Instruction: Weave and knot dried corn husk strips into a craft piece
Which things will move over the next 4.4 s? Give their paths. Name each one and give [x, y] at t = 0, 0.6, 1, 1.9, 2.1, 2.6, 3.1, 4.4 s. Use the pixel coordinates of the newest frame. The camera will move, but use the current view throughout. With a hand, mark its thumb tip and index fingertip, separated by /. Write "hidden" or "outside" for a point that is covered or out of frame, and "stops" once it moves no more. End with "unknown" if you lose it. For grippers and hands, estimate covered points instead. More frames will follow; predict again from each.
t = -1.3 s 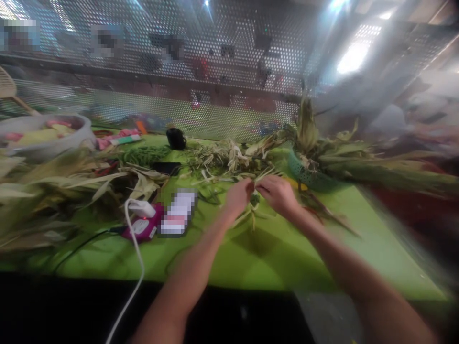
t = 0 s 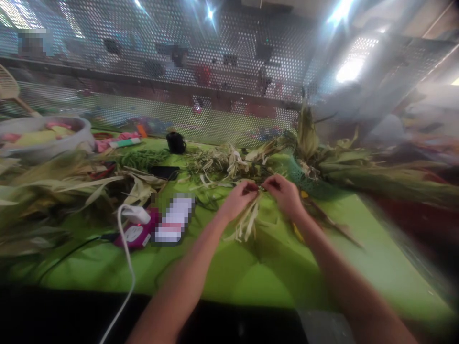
left hand: [259, 192]/[258, 190] [257, 193]/[257, 188] [255, 188]/[254, 192] [261, 200]/[259, 199] [260, 196]/[257, 196] [259, 195]/[253, 193] [255, 197]/[254, 194] [258, 193]/[259, 193]
right hand: [264, 185]/[265, 187] [263, 188]/[265, 189] [262, 190]/[263, 191] [260, 193]/[263, 197] [265, 190]/[258, 184] [261, 197]/[260, 198] [262, 198]/[258, 195] [262, 195]/[259, 193]

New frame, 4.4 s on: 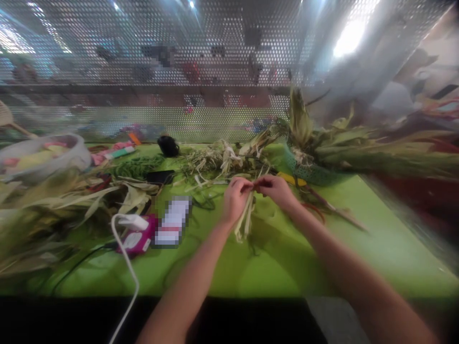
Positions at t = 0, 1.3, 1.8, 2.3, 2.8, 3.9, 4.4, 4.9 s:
left hand: [251, 186]/[253, 187] [245, 182]/[243, 186] [245, 180]/[243, 185] [251, 185]/[244, 184] [256, 190]/[254, 187] [252, 188]/[246, 187] [250, 189]/[251, 187] [249, 185]/[254, 183]
right hand: [255, 188]/[253, 186] [256, 179]/[259, 181] [254, 181]/[258, 182] [254, 183]/[258, 183] [253, 187]/[253, 188] [257, 187]/[253, 187] [260, 187]/[255, 189] [256, 184]/[252, 181]

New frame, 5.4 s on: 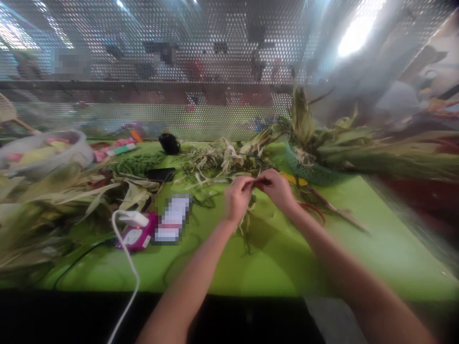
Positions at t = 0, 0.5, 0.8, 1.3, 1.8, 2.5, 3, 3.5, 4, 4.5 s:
woven corn husk craft piece with loose strips: [252, 197] [250, 196] [250, 196] [249, 196] [239, 187] [243, 186] [247, 187] [248, 187] [244, 186] [241, 184]
left hand: [252, 184]/[255, 181] [246, 181]/[245, 183] [247, 181]/[245, 184] [243, 179]/[242, 181] [237, 176]/[232, 177] [243, 179]/[245, 186] [246, 181]/[250, 188] [249, 185]/[250, 187] [245, 183]/[244, 185] [238, 178]/[239, 181]
right hand: [256, 182]/[256, 184] [262, 182]/[261, 183] [261, 186]/[260, 185] [256, 182]/[257, 180] [233, 198]/[243, 190] [255, 169]/[248, 170] [255, 176]/[255, 171] [245, 173]/[244, 170] [249, 172]/[248, 171] [244, 173]/[247, 179]

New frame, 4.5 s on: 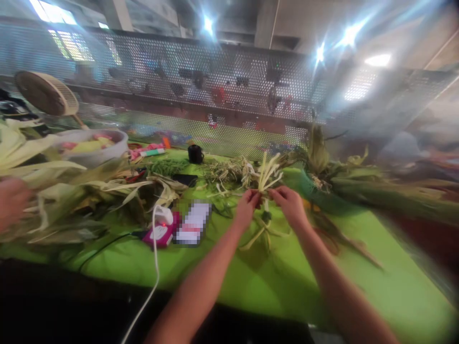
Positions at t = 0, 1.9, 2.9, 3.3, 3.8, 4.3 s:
left hand: [261, 193]/[261, 196] [269, 198]/[272, 198] [258, 192]/[260, 194] [259, 193]/[262, 196] [258, 192]/[263, 195] [254, 190]/[258, 191]
right hand: [269, 189]/[268, 195] [264, 186]/[263, 188] [267, 189]/[261, 186] [268, 189]/[259, 186] [272, 188]/[263, 183] [261, 198]/[264, 200]

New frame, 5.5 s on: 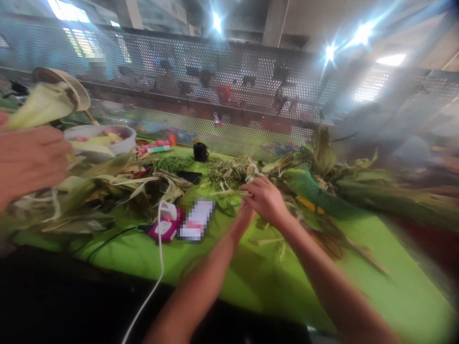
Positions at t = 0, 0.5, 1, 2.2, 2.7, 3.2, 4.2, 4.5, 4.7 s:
right hand: [247, 196]/[240, 189] [239, 196]/[235, 193] [249, 195]/[244, 195] [268, 197]/[266, 194] [266, 197]/[266, 195] [264, 197]/[260, 192] stops

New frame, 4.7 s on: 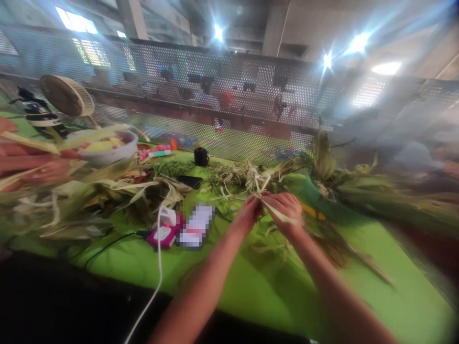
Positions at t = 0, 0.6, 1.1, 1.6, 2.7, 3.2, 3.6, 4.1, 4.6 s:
right hand: [268, 204]/[260, 198] [261, 211]/[250, 207] [266, 203]/[260, 198] [267, 204]/[262, 198] [268, 205]/[262, 199] [267, 204]/[262, 199] [266, 201]/[262, 199] [266, 197]/[266, 199] [266, 197]/[267, 200]

